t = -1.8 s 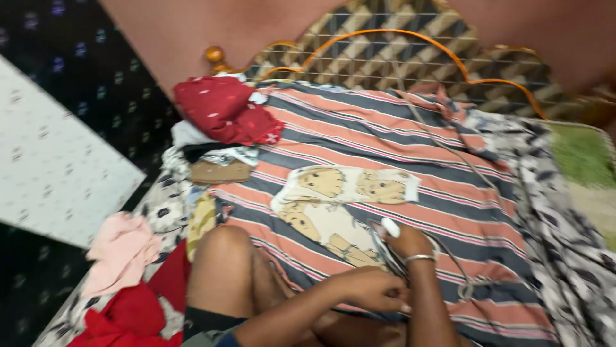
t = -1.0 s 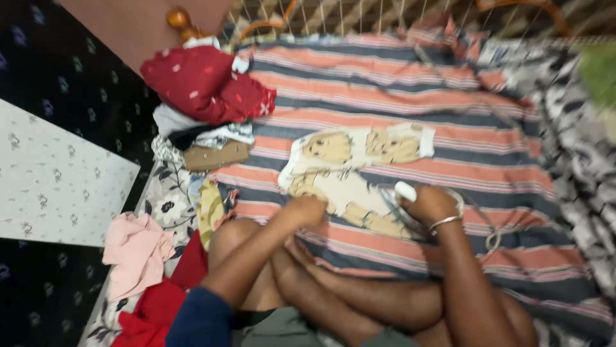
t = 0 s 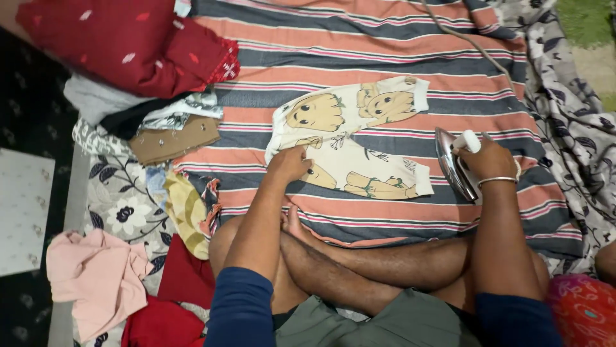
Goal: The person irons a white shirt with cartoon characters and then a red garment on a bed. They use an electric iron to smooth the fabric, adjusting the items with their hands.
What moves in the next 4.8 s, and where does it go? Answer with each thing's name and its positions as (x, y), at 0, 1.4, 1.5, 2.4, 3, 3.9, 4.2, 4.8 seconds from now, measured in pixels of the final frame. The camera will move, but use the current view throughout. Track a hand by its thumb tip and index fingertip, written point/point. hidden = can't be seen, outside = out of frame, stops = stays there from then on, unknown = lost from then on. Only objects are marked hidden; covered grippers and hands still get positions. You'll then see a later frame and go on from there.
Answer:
white and chrome electric iron: (460, 164) (416, 177) (410, 179) (422, 172) (434, 164) (489, 121) (490, 121) (492, 135)
right hand: (456, 153)/(473, 148) (416, 185)/(416, 172) (408, 189)/(411, 175) (422, 175)/(428, 164) (426, 162)/(436, 154) (493, 121)/(498, 123) (510, 116)/(513, 130) (512, 130)/(536, 118)

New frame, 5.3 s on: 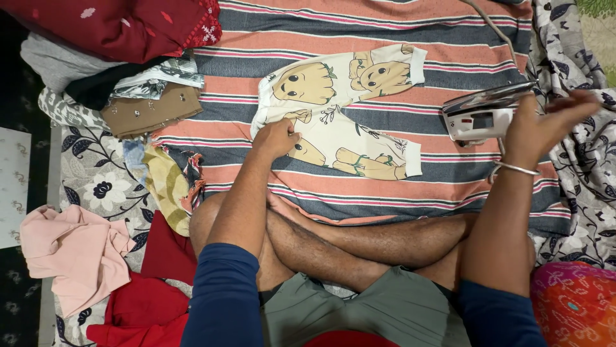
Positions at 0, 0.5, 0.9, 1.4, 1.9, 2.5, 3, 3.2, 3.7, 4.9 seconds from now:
cream cartoon-print baby pants: (334, 111) (336, 114) (346, 114) (356, 109) (356, 109) (356, 109) (356, 109) (337, 105) (336, 107) (337, 131)
left hand: (300, 137)/(290, 132) (280, 117)/(270, 117) (308, 148)/(300, 135) (376, 219)/(365, 212) (390, 221)/(388, 213) (422, 300)/(413, 293) (369, 256)/(362, 247) (290, 154)/(285, 151) (268, 126)/(254, 128) (346, 245)/(349, 228)
right hand: (525, 109)/(565, 94) (393, 188)/(395, 157) (393, 195)/(400, 159) (390, 197)/(396, 188) (392, 227)/(395, 216) (445, 192)/(458, 177) (418, 179)/(423, 163) (410, 178)/(415, 166) (404, 163)/(424, 169) (435, 229)/(434, 208)

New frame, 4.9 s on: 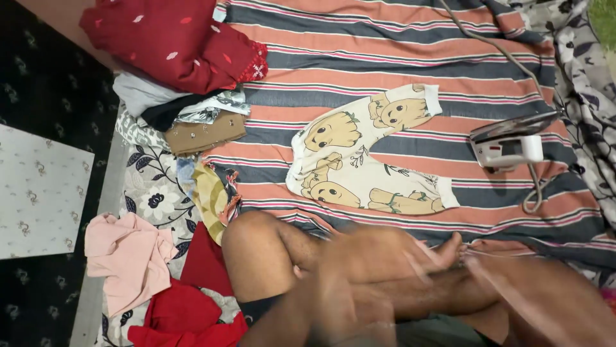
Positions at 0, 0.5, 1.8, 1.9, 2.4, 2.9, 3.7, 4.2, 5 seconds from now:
left hand: (384, 244)/(386, 229) (336, 284)/(332, 249) (367, 172)/(351, 139) (350, 165)/(339, 138) (327, 169)/(318, 151) (314, 169)/(301, 153) (301, 182)/(286, 164) (291, 177)/(285, 161) (307, 168)/(308, 165)
right hand: (466, 240)/(464, 219) (488, 259)/(493, 230) (541, 190)/(587, 144) (519, 167)/(558, 125) (425, 190)/(432, 175) (429, 188)/(439, 181) (438, 191)/(447, 173) (444, 187)/(449, 169) (443, 163)/(443, 156)

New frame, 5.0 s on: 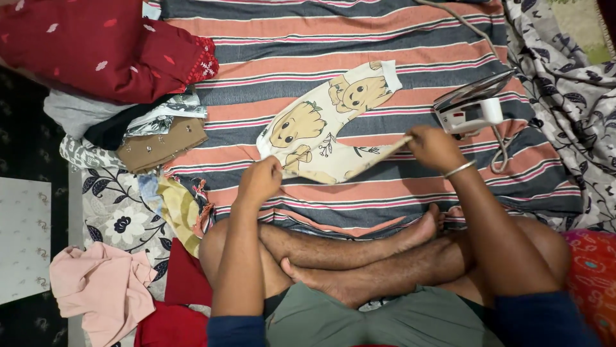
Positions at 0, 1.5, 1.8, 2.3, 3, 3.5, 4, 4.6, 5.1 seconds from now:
cream cartoon-print baby pants: (332, 137) (350, 173) (349, 179) (345, 179) (341, 146) (331, 137) stops
left hand: (277, 170)/(278, 167) (274, 168)/(267, 169) (274, 170)/(271, 169) (276, 161)/(268, 163) (270, 142)/(267, 138) (302, 134)/(289, 118) (305, 137)/(291, 116) (305, 152)/(287, 134) (328, 181)/(310, 160)
right hand: (410, 142)/(409, 135) (420, 162)/(426, 158) (421, 161)/(425, 159) (407, 163)/(420, 155) (411, 135)/(414, 127) (374, 130)/(384, 116) (355, 132)/(373, 109) (381, 141)/(402, 121) (426, 166)/(438, 160)

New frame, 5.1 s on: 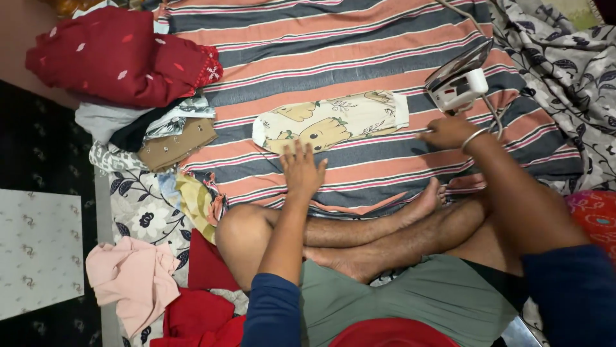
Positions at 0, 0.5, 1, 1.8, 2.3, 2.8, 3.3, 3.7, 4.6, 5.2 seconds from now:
white and chrome electric iron: (458, 82) (458, 82) (458, 82) (458, 82) (458, 82) (458, 82) (458, 82) (447, 75) (355, 116) (363, 108)
left hand: (325, 160)/(307, 142) (361, 136)/(356, 123) (377, 124)/(377, 124) (377, 125)/(374, 117) (384, 124)/(374, 96) (350, 135)/(333, 111) (309, 149)/(290, 130) (312, 152)/(295, 133) (309, 139)/(285, 124) (310, 138)/(286, 122)
right hand: (419, 138)/(431, 132) (404, 122)/(411, 108) (400, 122)/(406, 119) (398, 123)/(405, 114) (387, 144)/(387, 117) (394, 141)/(396, 118) (450, 116)/(469, 131) (450, 89)/(463, 80) (352, 113)/(368, 109) (360, 92)/(374, 89)

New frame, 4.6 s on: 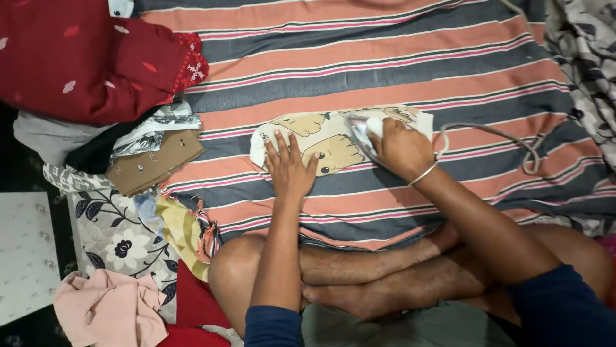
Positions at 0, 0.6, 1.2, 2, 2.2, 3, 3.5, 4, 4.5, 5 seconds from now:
white and chrome electric iron: (373, 138) (383, 126) (436, 150) (416, 112) (411, 102) (422, 146) (409, 167) (378, 153) (326, 134) (367, 140)
left hand: (317, 154)/(289, 133) (317, 153)/(290, 132) (313, 160)/(289, 139) (346, 130)/(325, 107) (345, 130)/(324, 106) (325, 166)/(308, 140) (280, 163)/(261, 140) (267, 150)/(253, 146) (261, 150)/(250, 148) (262, 153)/(251, 147)
right hand: (371, 134)/(390, 129) (382, 107)/(398, 103) (431, 133)/(449, 130) (413, 93)/(430, 94) (409, 81)/(424, 82) (414, 129)/(434, 125) (401, 161)/(418, 147) (373, 150)/(387, 136) (315, 125)/(331, 114) (355, 125)/(374, 119)

